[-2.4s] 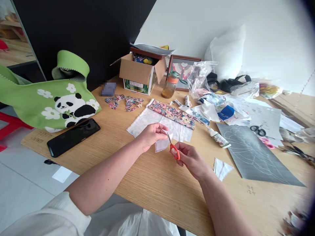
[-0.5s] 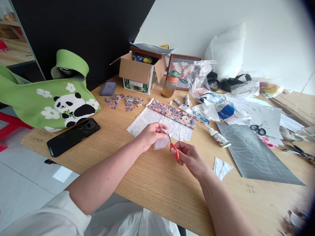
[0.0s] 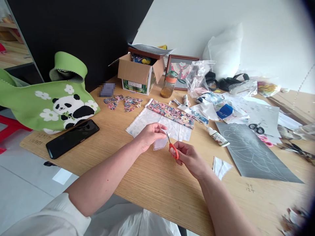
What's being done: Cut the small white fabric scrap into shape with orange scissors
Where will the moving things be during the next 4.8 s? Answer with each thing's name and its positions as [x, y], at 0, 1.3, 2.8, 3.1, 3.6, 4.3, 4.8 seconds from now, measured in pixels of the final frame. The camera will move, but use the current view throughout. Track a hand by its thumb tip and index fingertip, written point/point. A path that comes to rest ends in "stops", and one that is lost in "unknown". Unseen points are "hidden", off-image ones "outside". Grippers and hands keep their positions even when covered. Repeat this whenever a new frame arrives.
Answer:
orange-handled scissors: [172, 147] [173, 148] [196, 133] [194, 133] [188, 135] [190, 143] [195, 140]
small white fabric scrap: [160, 142] [161, 143] [172, 147] [174, 154] [170, 146] [179, 144] [180, 137]
left hand: [167, 137]/[167, 130] [169, 138]/[168, 131] [181, 145]/[179, 139] [180, 153]/[182, 145] [167, 146]/[180, 139] [179, 147]/[197, 129] [195, 146]/[183, 140]
right hand: [169, 149]/[174, 155] [170, 149]/[174, 155] [195, 134]/[195, 133] [191, 132]/[190, 132] [187, 137]/[183, 136] [188, 146]/[187, 137] [194, 140]/[194, 135]

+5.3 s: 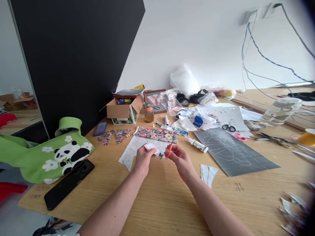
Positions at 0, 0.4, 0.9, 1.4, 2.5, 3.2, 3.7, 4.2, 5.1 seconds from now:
orange-handled scissors: [168, 152] [161, 157] [158, 166] stops
left hand: [158, 148]/[155, 147] [152, 149]/[149, 149] [150, 149]/[148, 149] [151, 150]/[148, 149] [154, 154]/[151, 152] [154, 156]/[152, 153] stops
right hand: [166, 150]/[168, 149] [158, 158]/[159, 161] [154, 167]/[158, 173] [153, 170]/[159, 175] [154, 166]/[159, 172] [154, 167]/[159, 172] stops

